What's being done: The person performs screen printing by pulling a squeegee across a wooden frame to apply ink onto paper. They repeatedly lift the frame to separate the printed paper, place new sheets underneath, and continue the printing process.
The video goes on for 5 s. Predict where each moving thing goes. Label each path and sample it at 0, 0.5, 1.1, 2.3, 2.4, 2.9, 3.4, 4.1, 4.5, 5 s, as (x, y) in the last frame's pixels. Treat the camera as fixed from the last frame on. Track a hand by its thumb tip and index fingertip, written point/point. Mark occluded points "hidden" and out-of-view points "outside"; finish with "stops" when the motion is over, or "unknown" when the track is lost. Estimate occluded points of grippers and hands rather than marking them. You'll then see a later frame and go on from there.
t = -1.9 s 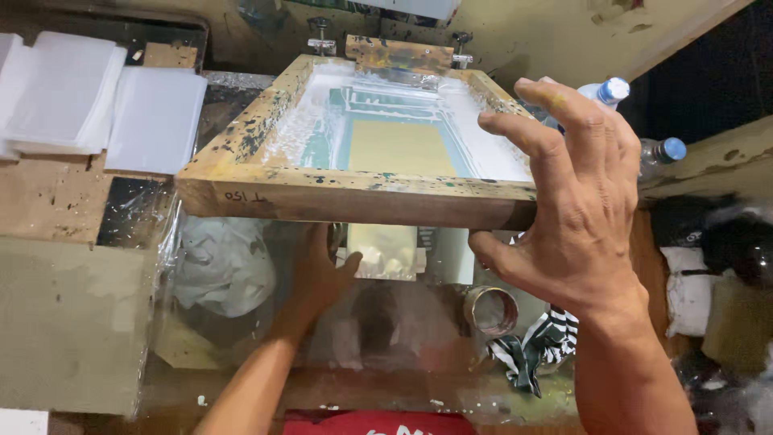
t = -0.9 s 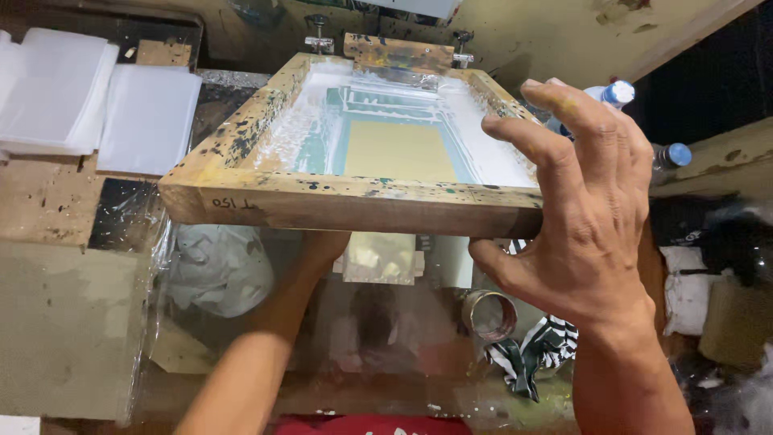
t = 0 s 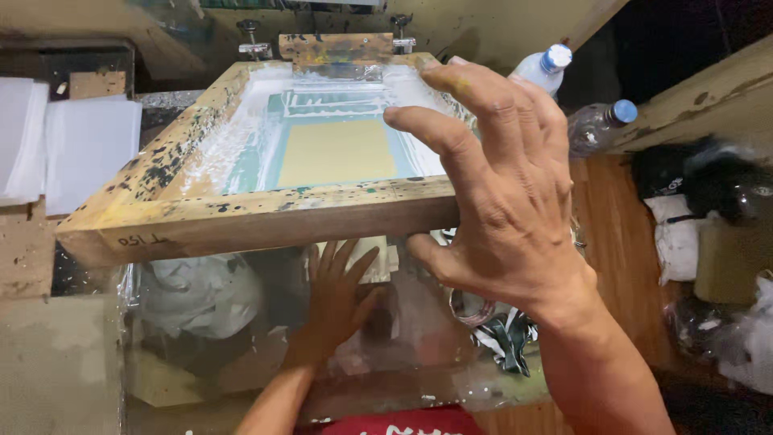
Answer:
wooden screen printing frame: (324, 147) (307, 149) (281, 159) (274, 159) (274, 159) (272, 158) (272, 161) (277, 154) (279, 151) (299, 151)
left hand: (381, 297)/(375, 259) (343, 314)/(295, 269) (302, 287)/(307, 267) (306, 283)/(307, 279) (304, 283)/(306, 279) (313, 291)/(304, 270) (329, 299)/(312, 261) (333, 277)/(302, 240) (338, 235)/(303, 199) (331, 268)/(297, 233)
right hand: (420, 239)/(401, 121) (424, 237)/(402, 128) (414, 240)/(404, 126) (410, 226)/(397, 123) (411, 225)/(397, 123) (411, 231)/(398, 123) (397, 235)/(397, 127) (407, 228)/(401, 126) (409, 224)/(400, 123) (415, 230)/(399, 123)

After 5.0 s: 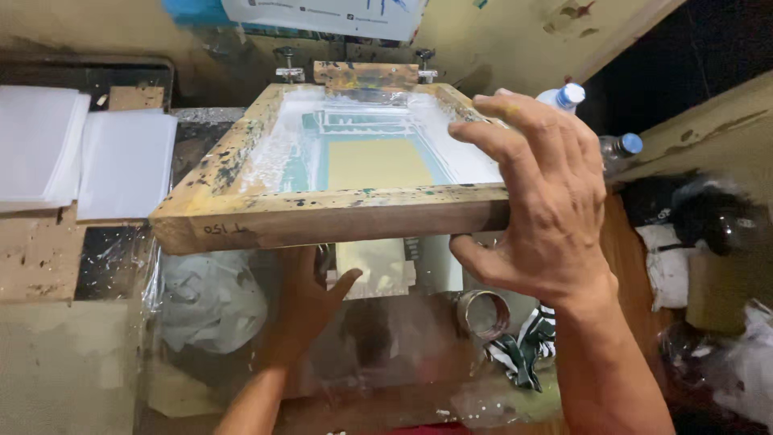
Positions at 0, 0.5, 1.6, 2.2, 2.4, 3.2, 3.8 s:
wooden screen printing frame: (365, 160) (380, 165) (388, 158) (386, 158) (386, 158) (380, 170) (377, 218)
left hand: (354, 279)/(323, 244) (210, 285)/(146, 236) (209, 257)/(155, 241) (211, 258)/(158, 240) (212, 255)/(162, 240) (222, 276)/(166, 246) (266, 366)/(237, 338)
right hand: (462, 234)/(460, 137) (465, 243)/(459, 142) (424, 293)/(422, 279) (423, 283)/(423, 275) (422, 281)/(420, 272) (437, 316)/(431, 287) (507, 330)/(519, 314)

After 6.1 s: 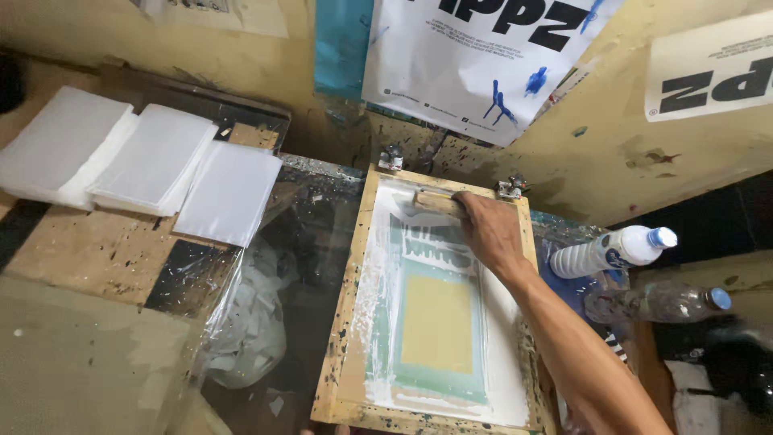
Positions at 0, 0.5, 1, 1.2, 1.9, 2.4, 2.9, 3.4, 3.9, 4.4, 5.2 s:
wooden screen printing frame: hidden hidden (436, 303) (437, 297) (433, 296) (432, 299) (428, 294) (426, 289) stops
wooden squeegee: (449, 205) (458, 213) (435, 233) (434, 277) (420, 402) (431, 238) (410, 364) (410, 325) (413, 283) (403, 322) (408, 285)
right hand: (466, 224)/(457, 206) (475, 233)/(466, 211) (453, 252)/(443, 233) (460, 295)/(447, 278) outside/(438, 394) (445, 261)/(443, 239) (440, 395)/(424, 352) (429, 353)/(421, 315) (426, 309)/(428, 272) (422, 349)/(415, 311) (426, 315)/(422, 277)

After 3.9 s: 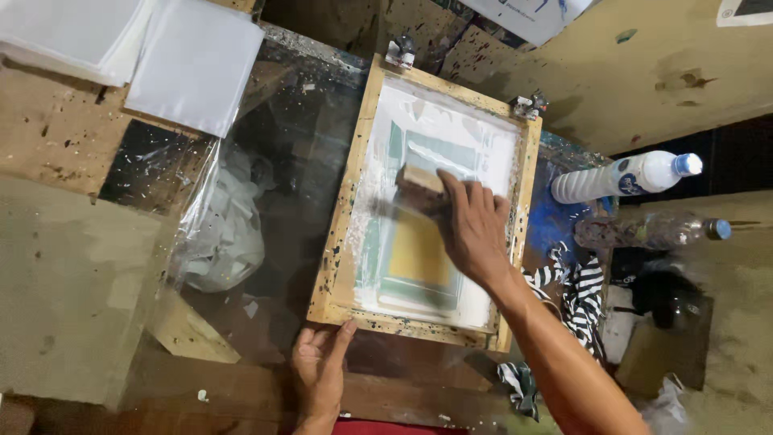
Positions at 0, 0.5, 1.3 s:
wooden squeegee: (435, 187) (418, 229) (427, 192)
right hand: (437, 219)/(444, 179) (426, 258)/(423, 220) (432, 226)/(434, 185)

